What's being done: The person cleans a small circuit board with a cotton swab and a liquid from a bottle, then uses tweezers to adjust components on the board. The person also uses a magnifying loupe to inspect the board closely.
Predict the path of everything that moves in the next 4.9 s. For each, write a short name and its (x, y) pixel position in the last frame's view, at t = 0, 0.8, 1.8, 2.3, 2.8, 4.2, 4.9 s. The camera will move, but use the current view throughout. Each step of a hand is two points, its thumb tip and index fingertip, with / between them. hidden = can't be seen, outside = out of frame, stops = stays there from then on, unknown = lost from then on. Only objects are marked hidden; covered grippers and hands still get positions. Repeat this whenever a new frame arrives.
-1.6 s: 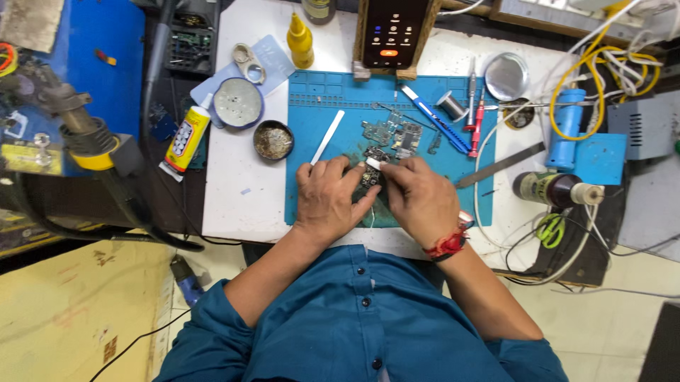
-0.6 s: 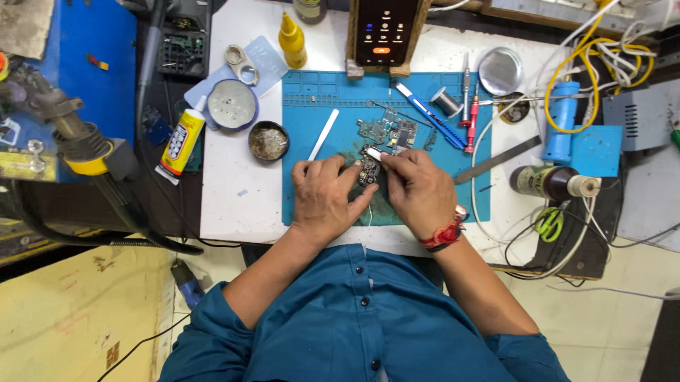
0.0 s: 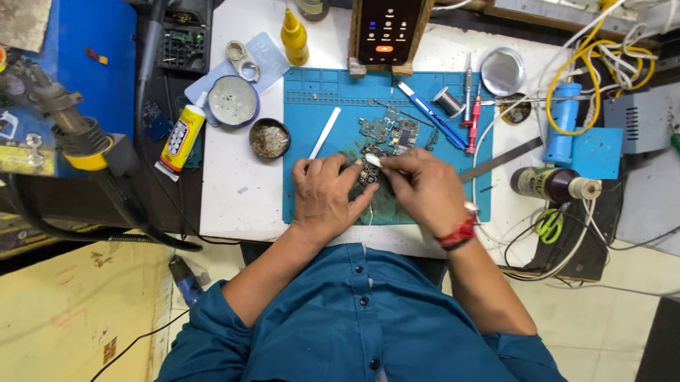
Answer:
red and white toothbrush: (421, 185) (415, 179) (418, 193) (423, 193) (427, 187) (420, 204) (446, 208)
left hand: (374, 189)/(359, 163) (373, 190)/(359, 165) (373, 189)/(359, 163) (373, 189)/(359, 164) (375, 189)/(361, 165) (356, 191)/(360, 164) (375, 190)/(358, 154)
right hand: (387, 169)/(383, 159) (388, 167)/(385, 159) (384, 178)/(380, 171) (388, 177)/(382, 170) (391, 173)/(388, 167) (387, 190)/(384, 182) (422, 189)/(423, 178)

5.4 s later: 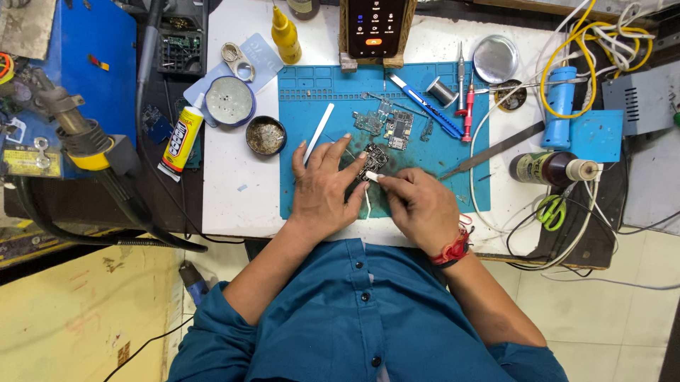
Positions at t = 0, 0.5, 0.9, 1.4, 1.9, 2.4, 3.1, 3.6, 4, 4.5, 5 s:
red and white toothbrush: (419, 198) (417, 198) (425, 189) (422, 193) (418, 197) (419, 195) (415, 186) (419, 195) (416, 195) (416, 194) (422, 185)

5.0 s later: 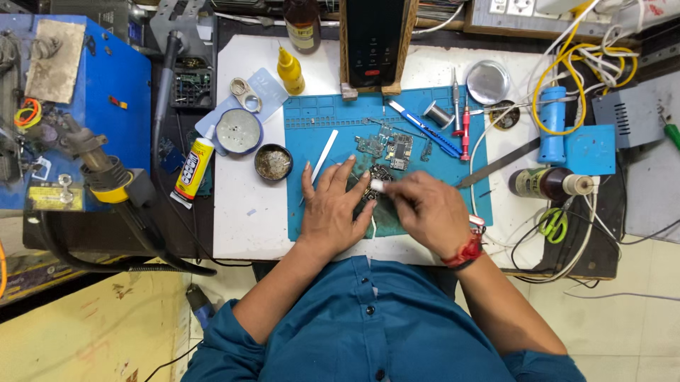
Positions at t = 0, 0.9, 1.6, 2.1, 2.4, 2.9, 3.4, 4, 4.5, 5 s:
red and white toothbrush: (427, 205) (422, 207) (434, 209) (427, 202) (434, 206) (449, 189) (452, 170) stops
metal tweezers: (323, 157) (323, 157) (323, 157) (323, 157) (323, 157) (323, 157) (323, 157) (318, 188) (467, 214) (415, 205)
left hand: (372, 205)/(366, 176) (372, 205)/(366, 176) (373, 203)/(365, 175) (373, 202)/(366, 173) (372, 204)/(366, 176) (374, 204)/(365, 178) (360, 201)/(352, 179) (311, 212)/(308, 214) (367, 233)/(365, 232) (370, 211)/(353, 183)
right hand: (394, 197)/(388, 189) (390, 195)/(385, 187) (394, 196)/(386, 187) (391, 196)/(381, 186) (396, 195)/(386, 189) (417, 183)/(408, 173) (404, 229)/(407, 216) (401, 243)/(405, 233) (432, 208)/(428, 209) (390, 197)/(394, 188)

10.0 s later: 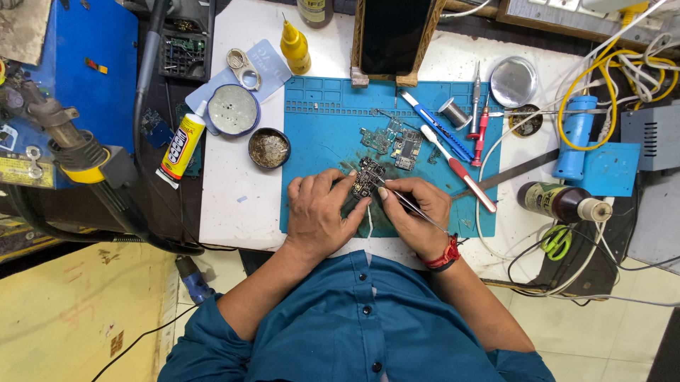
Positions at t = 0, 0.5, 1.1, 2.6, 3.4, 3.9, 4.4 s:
left hand: (366, 203)/(351, 173) (367, 202)/(352, 173) (366, 202)/(351, 173) (363, 205)/(351, 159) stops

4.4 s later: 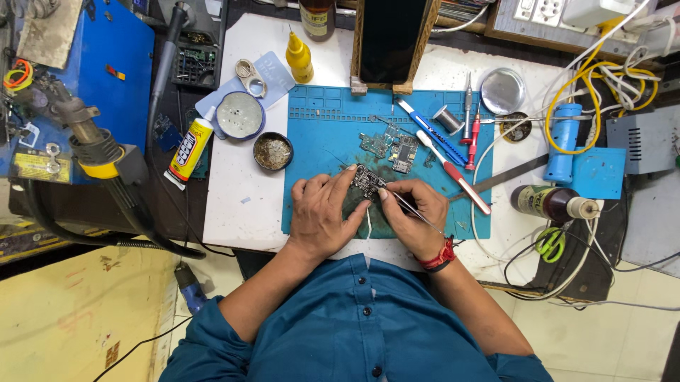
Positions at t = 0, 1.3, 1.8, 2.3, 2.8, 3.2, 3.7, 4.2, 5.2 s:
left hand: (366, 205)/(352, 166) (365, 206)/(351, 167) (365, 207)/(351, 168) (366, 206)/(351, 167) (366, 206)/(352, 167) (367, 206)/(352, 168) (367, 205)/(355, 175) (367, 205)/(356, 183) (367, 206)/(357, 184)

